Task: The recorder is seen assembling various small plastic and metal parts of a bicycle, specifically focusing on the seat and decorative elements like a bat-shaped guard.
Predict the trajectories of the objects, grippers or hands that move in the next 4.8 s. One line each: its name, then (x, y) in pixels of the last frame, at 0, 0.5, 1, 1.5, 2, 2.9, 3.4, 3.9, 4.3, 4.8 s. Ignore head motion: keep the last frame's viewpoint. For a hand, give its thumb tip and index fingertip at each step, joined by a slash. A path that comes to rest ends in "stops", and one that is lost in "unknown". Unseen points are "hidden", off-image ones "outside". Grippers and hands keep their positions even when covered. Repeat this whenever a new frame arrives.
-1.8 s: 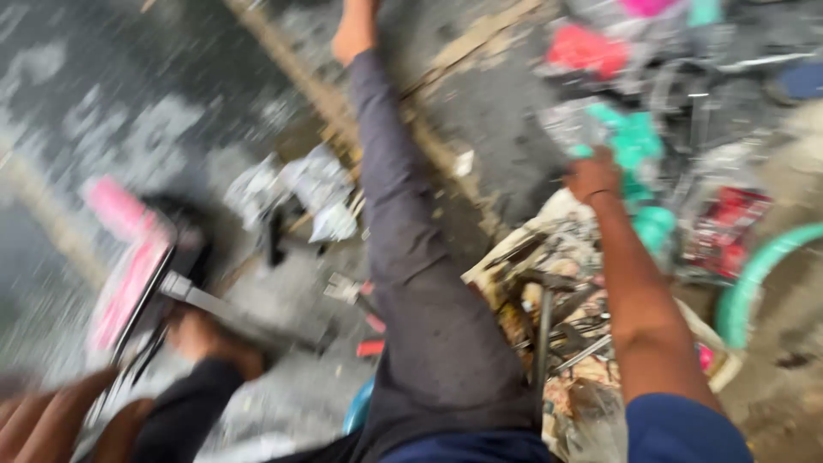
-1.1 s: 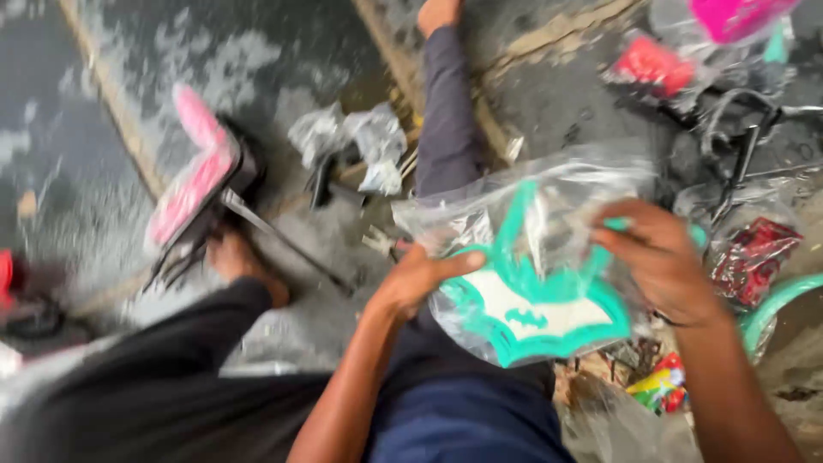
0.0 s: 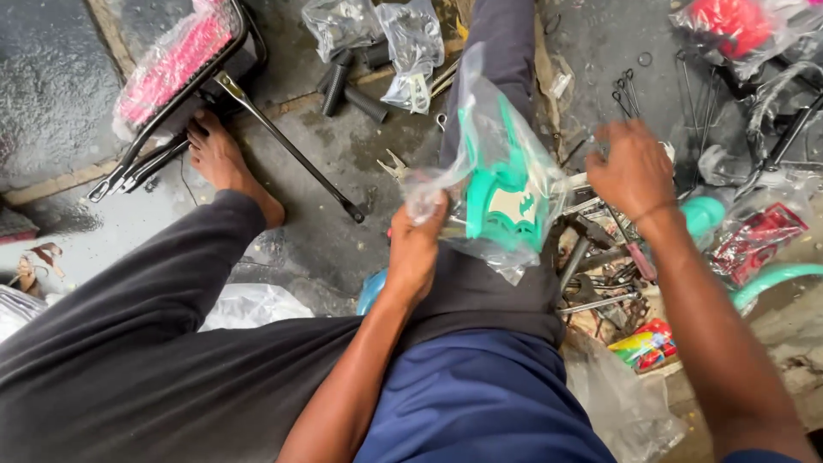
teal and white bat-shaped guard: (509, 206) (498, 243) (508, 211) (476, 271) (448, 279) (456, 290) (441, 281) (433, 183) (394, 163) (426, 69)
teal and white bat-shaped guard: (509, 216) (498, 261) (512, 224) (475, 275) (447, 283) (456, 293) (443, 283) (429, 187) (384, 162) (422, 70)
clear plastic bag: (495, 174) (489, 188) (488, 185) (481, 235) (456, 231) (451, 234) (424, 227) (414, 172) (370, 150) (332, 146)
left hand: (442, 199)/(452, 186) (436, 189)/(452, 182) (515, 241)/(480, 181) (432, 252)/(451, 224) (434, 181)/(428, 177) (441, 178)/(434, 189) (385, 159)/(396, 177) (331, 179)/(368, 184) (262, 131)/(271, 143) (212, 125)/(226, 141)
right hand: (592, 152)/(599, 143) (485, 189)/(504, 143) (488, 168)/(488, 148) (531, 156)/(521, 146) (465, 181)/(454, 168) (488, 176)/(483, 194) (422, 235)/(424, 201) (447, 123)/(446, 138) (446, 134)/(446, 146) (473, 108)/(461, 103)

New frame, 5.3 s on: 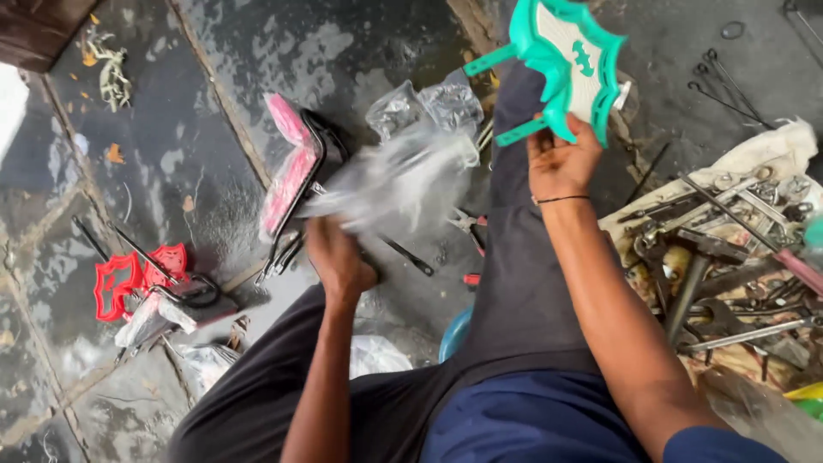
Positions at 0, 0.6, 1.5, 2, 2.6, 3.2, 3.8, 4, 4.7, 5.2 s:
teal and white bat-shaped guard: (572, 62) (521, 73) (419, 174) (362, 205) (263, 226) (250, 241) (257, 231) (269, 204) (293, 195) (300, 210)
teal and white bat-shaped guard: (572, 62) (521, 76) (426, 179) (412, 214) (397, 252) stops
clear plastic bag: (399, 180) (59, 340) hidden hidden (272, 383) stops
pink bubble-wrapped seat on black metal frame: (296, 174) (296, 174) (296, 174) (296, 174) (306, 226) (312, 193) (300, 206) stops
left hand: (322, 216)/(329, 221) (305, 178)/(293, 173) (362, 206)/(358, 201) (273, 165)/(285, 156) (273, 282)/(234, 267) (272, 239)/(275, 232) (286, 248)/(272, 246) (288, 248)/(275, 241) stops
right hand: (570, 116)/(561, 112) (552, 132)/(546, 124) (472, 188)/(478, 161) (244, 234)/(213, 203) (264, 234)/(256, 226) (235, 228)/(233, 233) (233, 227)/(229, 234) (249, 226)/(238, 224) (316, 194)/(310, 192) (311, 193)/(304, 195)

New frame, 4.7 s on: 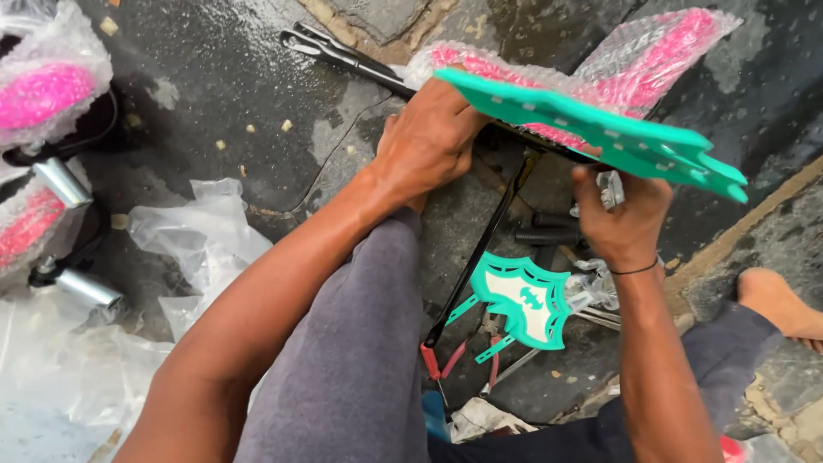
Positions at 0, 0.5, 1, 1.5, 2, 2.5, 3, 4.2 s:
teal and white bat-shaped guard: (594, 129) (548, 126) (576, 64) (569, 133) (564, 95) (547, 127) (558, 140) (535, 100)
pink bubble-wrapped seat on black metal frame: (540, 103) (536, 92) (535, 111) (551, 94) (539, 101) (537, 89) (538, 93) (552, 89)
left hand: (471, 121)/(495, 104) (470, 111)/(493, 97) (493, 111)/(497, 90) (474, 117)/(460, 51) (476, 92)/(480, 77) (466, 102)/(477, 86) (432, 115)/(430, 85) (486, 120)/(488, 114)
right hand: (587, 162)/(591, 151) (576, 140)/(581, 136) (569, 146)/(586, 139) (584, 145)/(582, 141) (574, 135)/(576, 124) (570, 147)/(563, 137) (703, 201)/(762, 162) (585, 136)/(603, 134)

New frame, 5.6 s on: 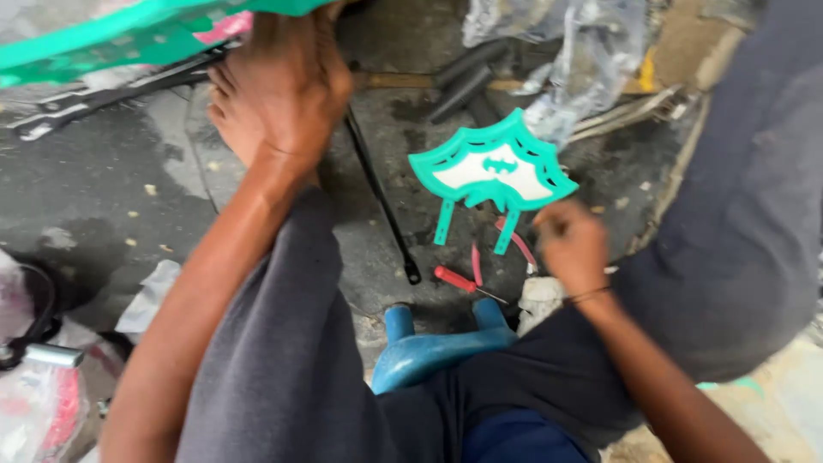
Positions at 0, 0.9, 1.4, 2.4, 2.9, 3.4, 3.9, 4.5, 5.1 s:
teal and white bat-shaped guard: (141, 31) (168, 11) (156, 31) (146, 61) (181, 54) (139, 50) outside outside (199, 14)
pink bubble-wrapped seat on black metal frame: (231, 32) (220, 40) (198, 48) (199, 70) (43, 135) (180, 77) (221, 23) (216, 28) (225, 38)
red-handled screwdriver: (464, 284) (470, 116) (385, 48) (355, 64) (366, 71) (371, 59) (365, 51) (366, 55) (357, 42)
left hand: (320, 17)/(314, 12) (305, 14)/outside (296, 21)/outside (239, 111)/(220, 100) (240, 30)/(250, 3) (276, 102)/(260, 75) outside (300, 4)/outside (311, 12)/outside
right hand: (544, 218)/(543, 214) (494, 143)/(478, 85) (404, 63)/(396, 33) (372, 76)/(369, 56) (370, 87)/(384, 68) (382, 69)/(377, 45) (386, 88)/(380, 47) (389, 88)/(385, 58) (382, 83)/(385, 60)

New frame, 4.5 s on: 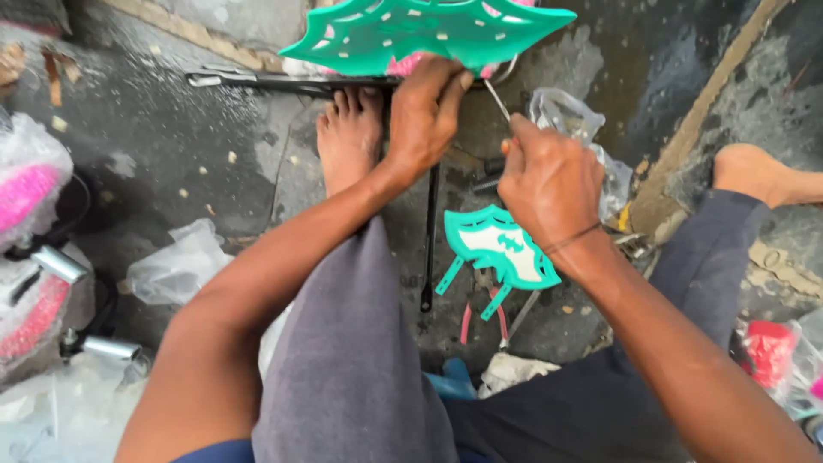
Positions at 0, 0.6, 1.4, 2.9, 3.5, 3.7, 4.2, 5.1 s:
teal and white bat-shaped guard: (427, 28) (422, 50) (426, 62) (426, 62) (426, 62) (426, 62) (405, 65) (418, 81)
pink bubble-wrapped seat on black metal frame: (414, 62) (417, 70) (422, 56) (422, 56) (422, 56) (422, 56) (392, 46) (398, 56)
red-handled screwdriver: (507, 116) (500, 107) (466, 197) (514, 216) (487, 220) (519, 228) (523, 121) (510, 104)
left hand: (464, 70)/(458, 60) (466, 77)/(468, 65) (478, 185)/(499, 184) (456, 219)/(461, 209) (427, 208)/(427, 195) (444, 188)/(462, 160) (449, 109)/(448, 83) (448, 109)/(459, 92)
right hand: (510, 143)/(512, 123) (503, 138)/(508, 124) (465, 223)/(459, 212) (517, 235)/(523, 199) (491, 235)/(497, 216) (534, 220)/(517, 215) (525, 130)/(539, 117) (536, 146)/(551, 137)

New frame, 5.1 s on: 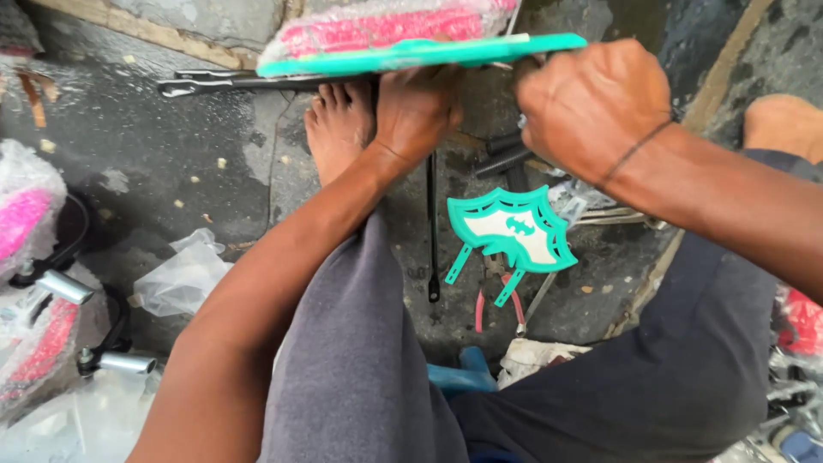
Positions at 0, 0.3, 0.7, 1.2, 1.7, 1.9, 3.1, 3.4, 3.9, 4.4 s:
teal and white bat-shaped guard: (422, 54) (422, 58) outside outside (416, 22) (413, 20) outside outside outside outside
pink bubble-wrapped seat on black metal frame: (399, 32) (401, 25) (431, 22) (422, 26) (419, 26) (413, 28) (353, 11) (367, 10) outside outside
red-handled screwdriver: (517, 71) (549, 156) (470, 141) stops
left hand: (451, 85)/(462, 65) (449, 88)/(452, 59) (438, 94)/(446, 65) (456, 89)/(482, 50) (440, 63)/(445, 40) (446, 61)/(446, 43) unknown
right hand: (545, 113)/(560, 102) (561, 173)/(557, 164) (476, 112)/(479, 98) (467, 73)/(465, 53) (452, 79)/(445, 66) (456, 75)/(445, 63) (472, 27)/(462, 23) (474, 30)/(462, 17) (425, 122)/(409, 122) (440, 127)/(416, 95)

